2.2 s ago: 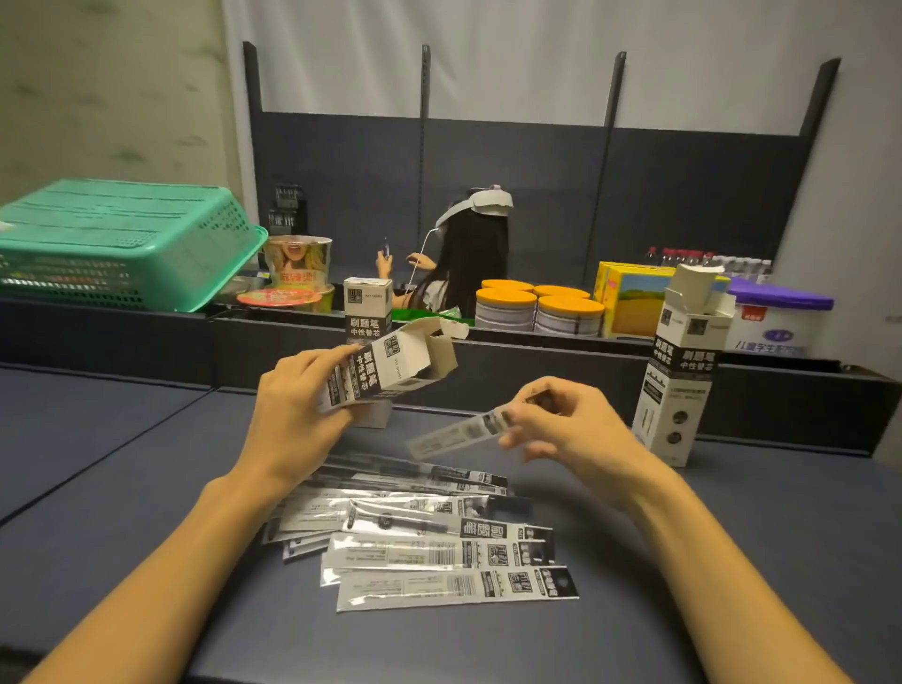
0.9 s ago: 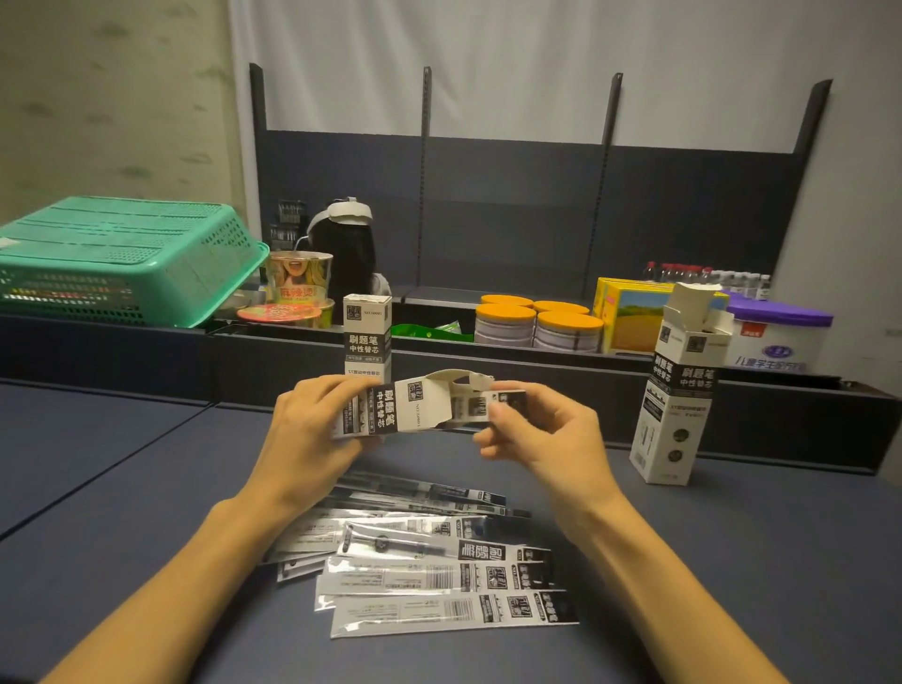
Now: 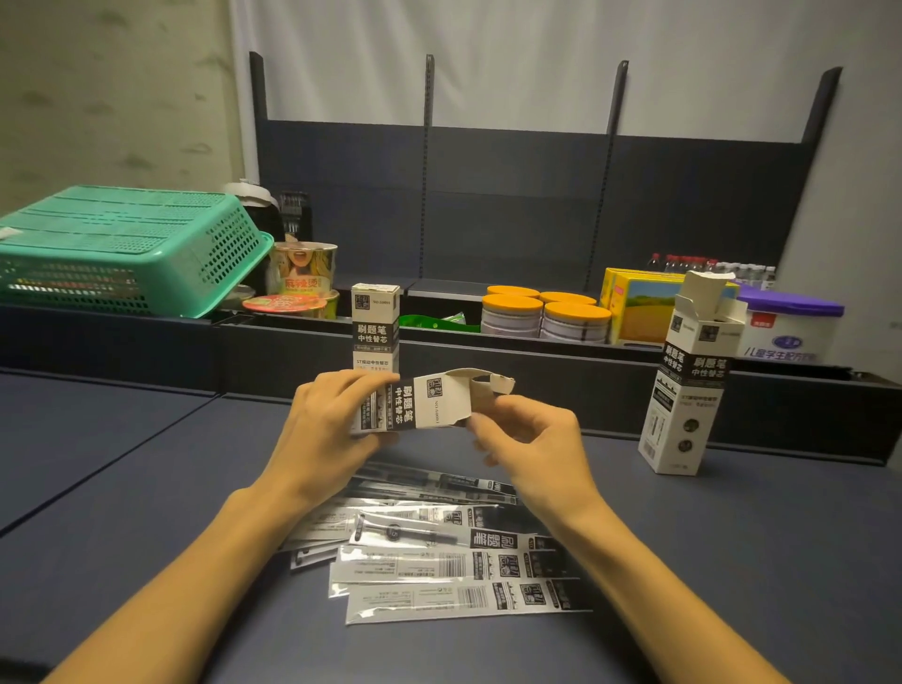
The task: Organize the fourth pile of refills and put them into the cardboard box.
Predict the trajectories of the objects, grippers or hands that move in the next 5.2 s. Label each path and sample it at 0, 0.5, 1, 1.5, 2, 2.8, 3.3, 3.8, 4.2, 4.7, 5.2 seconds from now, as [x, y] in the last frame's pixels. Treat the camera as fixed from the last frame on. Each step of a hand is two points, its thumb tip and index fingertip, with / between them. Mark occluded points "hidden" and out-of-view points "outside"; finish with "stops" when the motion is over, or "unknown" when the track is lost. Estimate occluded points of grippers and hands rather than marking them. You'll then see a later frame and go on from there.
open black-and-white cardboard refill box: [420, 401] [412, 391] [402, 379] [402, 380] [399, 379] [388, 370] [401, 383] [411, 393] [417, 401] stops
pen refill in clear sleeve: hidden hidden hidden [417, 486] [464, 443] [552, 357] [548, 362] [520, 380] [496, 400] hidden hidden
pen refill in clear sleeve: hidden hidden hidden hidden [464, 468] [474, 499] stops
left hand: [392, 438]/[394, 374] [386, 429]/[384, 366] [376, 424]/[372, 360] [375, 424]/[371, 361] [378, 425]/[370, 362] [368, 418]/[357, 354] [380, 426]/[375, 364] [387, 432]/[386, 368] [396, 439]/[394, 373] stops
right hand: [470, 415]/[462, 401] [475, 416]/[462, 400] [503, 532]/[512, 515] [486, 482]/[484, 489] [521, 397]/[511, 398] [590, 348]/[588, 343] [578, 347]/[579, 352] [507, 385]/[514, 390] [496, 405]/[501, 394] [484, 411]/[481, 405] [478, 413]/[467, 396]

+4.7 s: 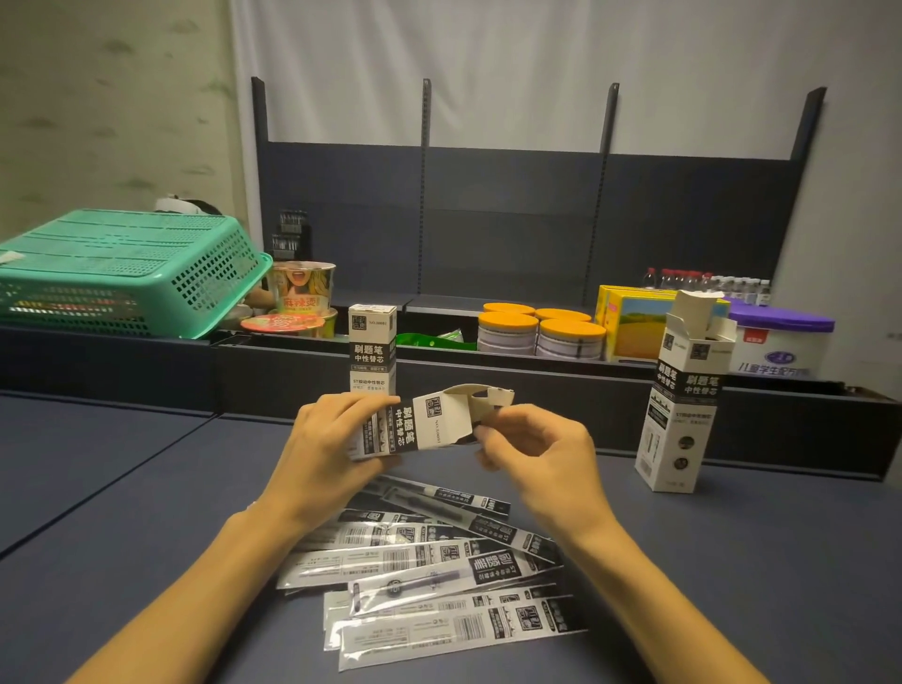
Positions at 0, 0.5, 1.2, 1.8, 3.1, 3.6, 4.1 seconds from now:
open black-and-white cardboard refill box: [421, 422] [419, 418] [401, 404] [395, 398] [423, 426] stops
pen refill in clear sleeve: [468, 520] [468, 520] [442, 504] [566, 372] [527, 422] [490, 425] hidden
left hand: [395, 462]/[396, 395] [395, 461]/[391, 395] [389, 449]/[375, 386] [395, 447]/[371, 385] [402, 468]/[399, 399] stops
right hand: [478, 431]/[475, 425] [472, 434]/[461, 417] [504, 528]/[517, 530] [600, 355]/[600, 363] [505, 417]/[518, 410] [493, 423]/[501, 416] [479, 436]/[480, 409]

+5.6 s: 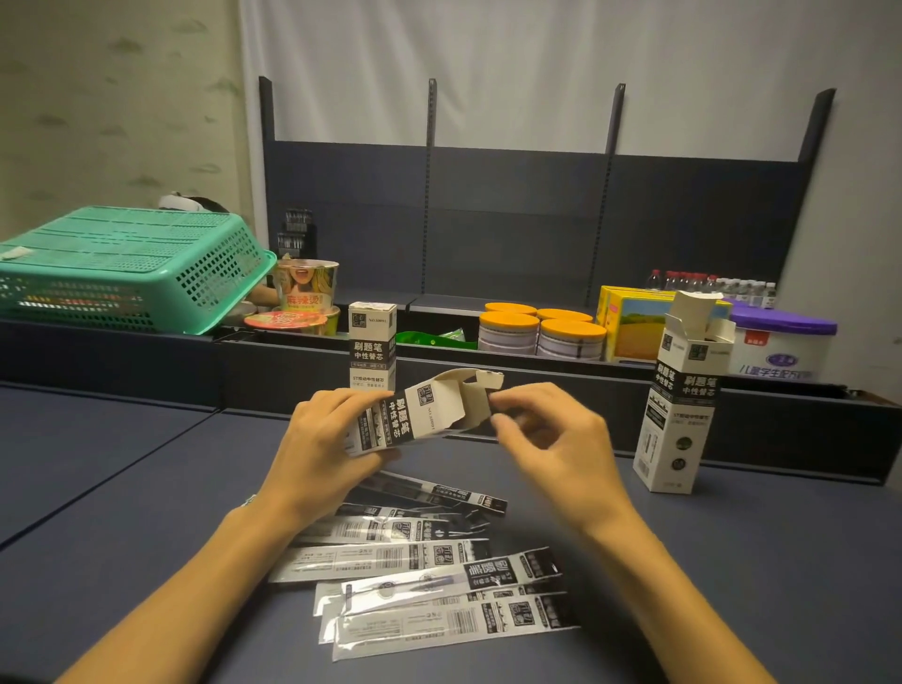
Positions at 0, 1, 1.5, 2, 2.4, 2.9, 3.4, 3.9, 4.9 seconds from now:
open black-and-white cardboard refill box: [416, 410] [402, 398] [398, 395] [413, 415] [415, 416] [421, 426] [414, 411] [415, 417] [421, 421]
pen refill in clear sleeve: [448, 580] [504, 454] [561, 371] [521, 411] [492, 417] [493, 436] [481, 411] [480, 416] hidden
right hand: [493, 419]/[486, 400] [527, 423]/[534, 430] [598, 355]/[599, 365] [520, 403]/[529, 414] [507, 410]/[508, 401] [477, 436]/[471, 433] [496, 409]/[492, 397] [490, 421]/[484, 409] [478, 434]/[463, 426]

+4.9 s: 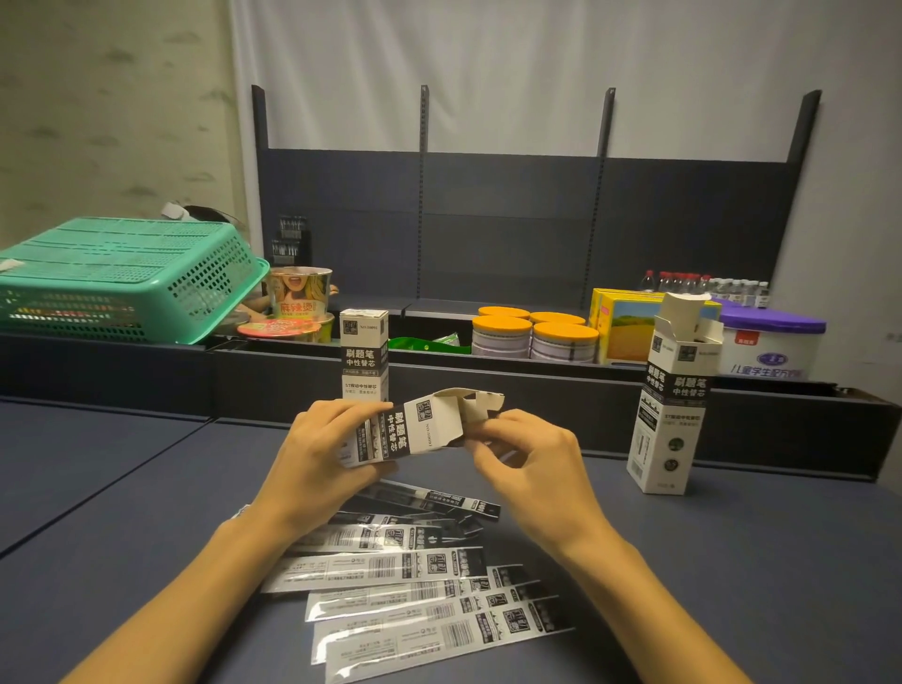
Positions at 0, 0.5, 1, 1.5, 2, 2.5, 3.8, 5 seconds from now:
open black-and-white cardboard refill box: [413, 427] [403, 415] [403, 411] [399, 411] [398, 409] [400, 415] [406, 420] [413, 430]
pen refill in clear sleeve: [375, 568] [375, 568] [378, 573] [384, 566] [524, 404] [543, 390] [494, 423] [475, 413]
left hand: [392, 471]/[389, 401] [384, 461]/[376, 395] [384, 460]/[374, 393] [385, 456]/[372, 394] [378, 456]/[371, 391] [390, 459]/[376, 395] [389, 463]/[380, 398] [392, 472]/[391, 402]
right hand: [469, 439]/[454, 432] [474, 438]/[468, 438] [445, 555]/[466, 553] [448, 557]/[472, 550] [569, 374]/[567, 380] [590, 369]/[586, 376] [473, 425]/[479, 409] [462, 437]/[479, 417]

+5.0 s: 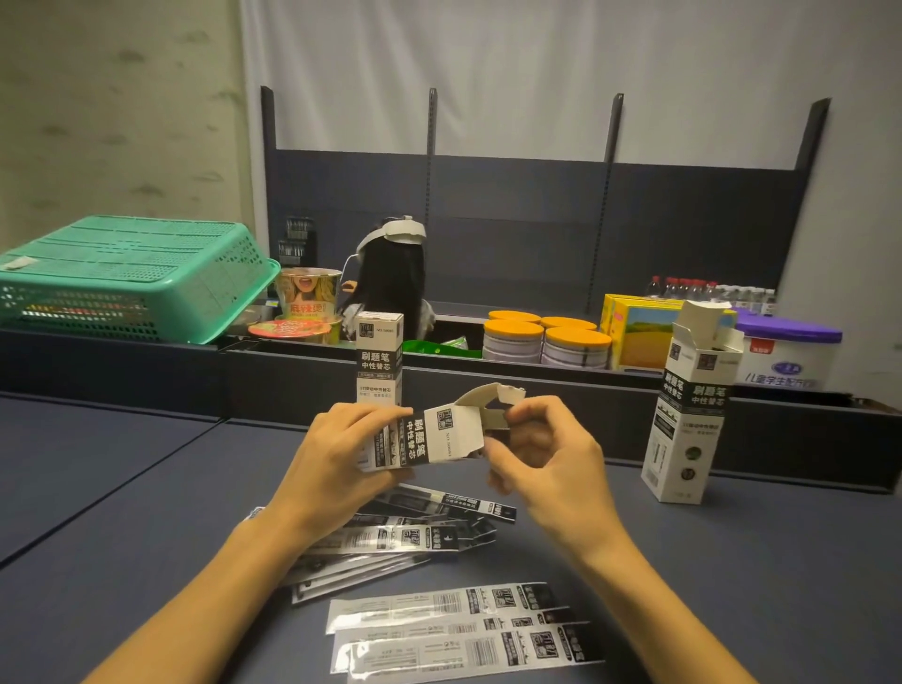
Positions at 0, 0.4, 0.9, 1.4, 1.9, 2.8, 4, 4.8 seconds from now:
open black-and-white cardboard refill box: [430, 434] [428, 431] [429, 436] [435, 441] [438, 444] [441, 450] [424, 421] [408, 405]
pen refill in clear sleeve: [385, 539] [385, 539] [385, 539] [385, 539] [385, 539] [385, 539] [386, 540] [563, 398]
left hand: [408, 477]/[408, 406] [404, 477]/[404, 405] [405, 480]/[406, 407] [402, 483]/[409, 415] [403, 485]/[412, 417] [405, 487]/[413, 419] [401, 469]/[396, 399] [387, 456]/[380, 390]
right hand: [483, 443]/[500, 424] [492, 438]/[498, 427] [493, 440]/[502, 422] [498, 449]/[495, 445] [490, 450]/[490, 443] [493, 454]/[477, 447] [417, 539]/[424, 502] [623, 360]/[614, 372]

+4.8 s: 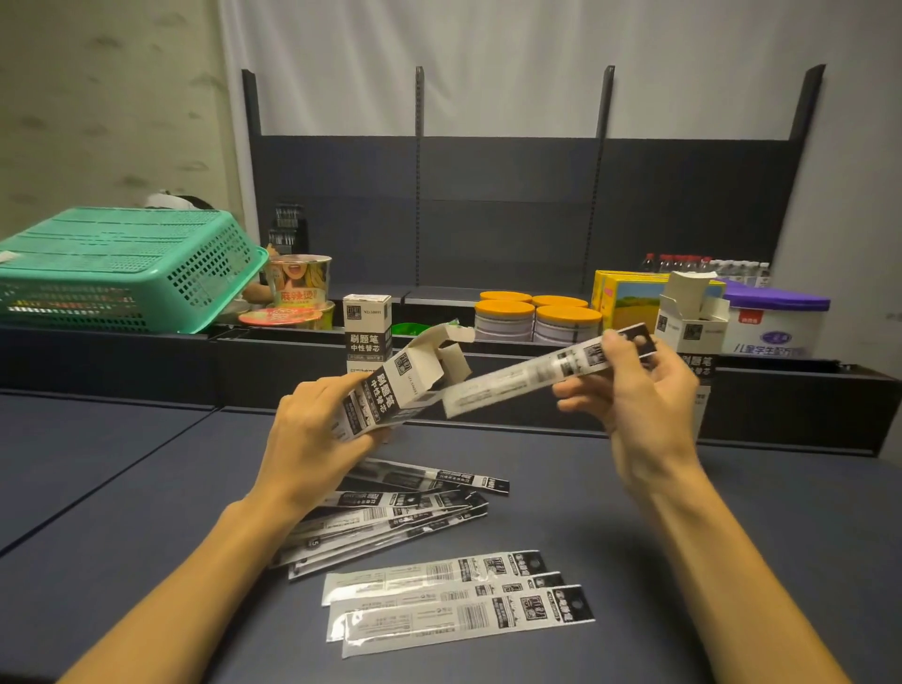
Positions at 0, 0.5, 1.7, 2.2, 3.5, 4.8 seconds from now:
open black-and-white cardboard refill box: [397, 385] [402, 391] [419, 411] [422, 415] [435, 427] [413, 394]
pen refill in clear sleeve: [547, 369] [537, 364] [493, 405] [484, 409] hidden hidden
left hand: [379, 436]/[369, 371] [388, 443]/[375, 377] [396, 456]/[392, 387] [396, 458]/[394, 389] [402, 467]/[405, 399] [393, 445]/[383, 379]
right hand: [606, 331]/[598, 343] [585, 336]/[578, 354] [496, 410]/[495, 407] [488, 416]/[486, 398] [470, 432]/[470, 424] [437, 486]/[436, 453]

